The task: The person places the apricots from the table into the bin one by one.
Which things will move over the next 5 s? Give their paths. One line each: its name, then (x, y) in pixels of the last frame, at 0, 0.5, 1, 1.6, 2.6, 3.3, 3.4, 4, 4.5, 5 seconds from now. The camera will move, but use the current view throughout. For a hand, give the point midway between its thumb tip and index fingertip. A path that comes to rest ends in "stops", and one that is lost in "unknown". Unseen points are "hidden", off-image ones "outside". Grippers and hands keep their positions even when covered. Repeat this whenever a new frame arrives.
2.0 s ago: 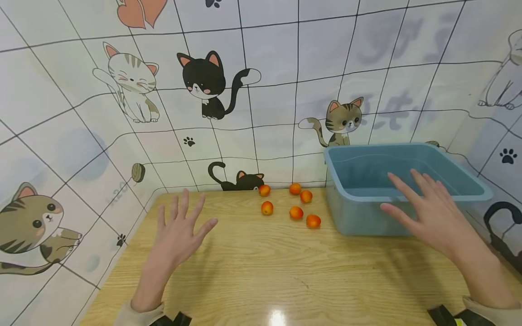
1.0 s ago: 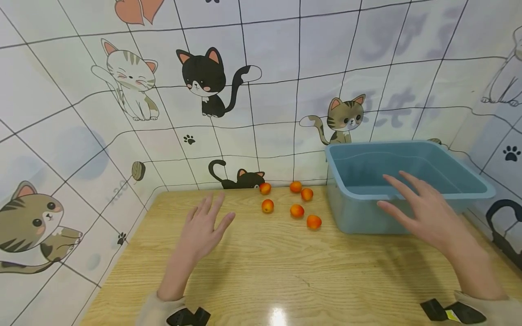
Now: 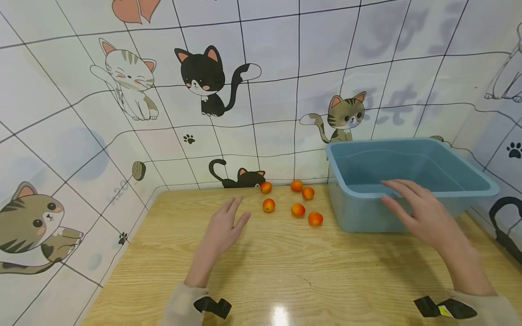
small orange-red apricot: (268, 206) (268, 206) (268, 206) (268, 206) (269, 204) (267, 209) (266, 209) (268, 203) (286, 191) (302, 186)
left hand: (249, 204) (256, 203) (259, 202) (265, 202) (275, 203) (272, 208) (272, 208) (275, 203) (291, 191) (308, 186)

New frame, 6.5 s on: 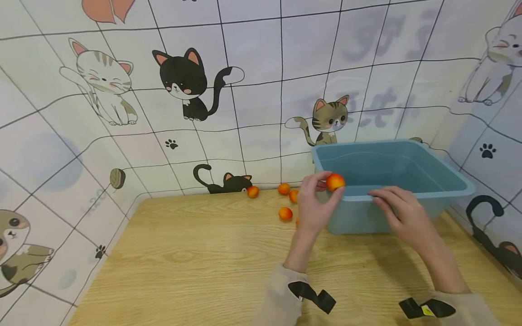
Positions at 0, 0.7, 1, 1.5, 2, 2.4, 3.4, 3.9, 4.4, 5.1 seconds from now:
left hand: (342, 181) (348, 181) (345, 181) (340, 181) (329, 185) (321, 189) (310, 208) (310, 216) stops

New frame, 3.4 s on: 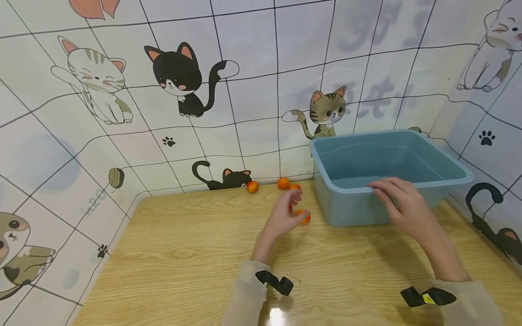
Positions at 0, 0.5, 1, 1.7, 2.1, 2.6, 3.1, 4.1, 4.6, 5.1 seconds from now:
small orange-red apricot: (303, 216) (303, 216) (304, 217) (304, 213) (302, 204) (306, 192) (314, 180) (332, 174) (341, 179) hidden
left hand: (309, 202) (310, 210) (310, 215) (310, 213) (308, 203) (313, 191) (320, 180) (339, 175) stops

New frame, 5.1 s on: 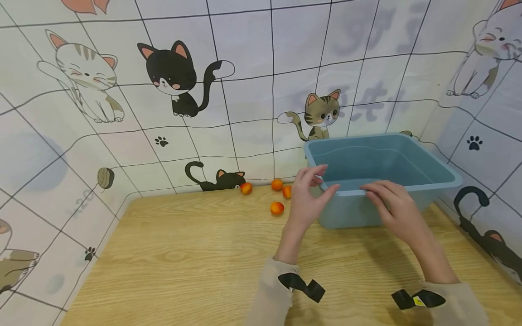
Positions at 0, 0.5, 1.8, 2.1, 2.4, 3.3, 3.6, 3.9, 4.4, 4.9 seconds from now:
small orange-red apricot: (277, 208) (277, 208) (277, 208) (277, 208) (277, 208) (277, 209) (278, 209) (277, 210) (278, 205) (278, 194)
left hand: (337, 177) (329, 179) (297, 191) (289, 193) (286, 197) (284, 206) (284, 209) (283, 209) (285, 203) (285, 193)

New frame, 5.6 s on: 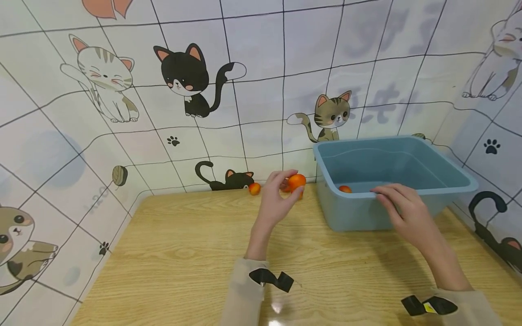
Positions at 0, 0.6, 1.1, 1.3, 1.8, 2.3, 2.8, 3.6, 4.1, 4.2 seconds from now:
small orange-red apricot: (297, 182) (316, 180) (332, 181) (336, 181) (347, 180) hidden hidden hidden hidden hidden
left hand: (304, 181) (323, 179) (340, 180) (345, 180) (356, 178) (356, 179) (349, 177) (320, 173) (309, 178) (307, 181)

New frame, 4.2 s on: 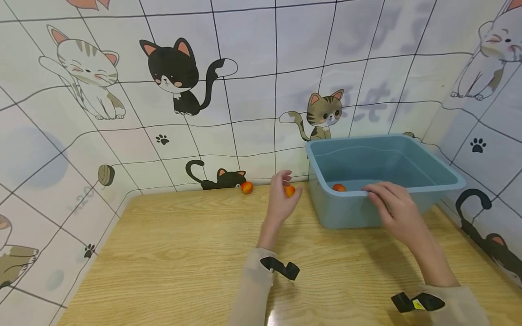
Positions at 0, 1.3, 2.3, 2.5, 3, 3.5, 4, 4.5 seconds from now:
small orange-red apricot: (290, 191) (291, 192) (291, 197) (290, 197) (289, 194) (288, 186) (294, 175) (307, 168)
left hand: (300, 180) (299, 192) (296, 196) (295, 196) (295, 192) (296, 184) (300, 174) (312, 167)

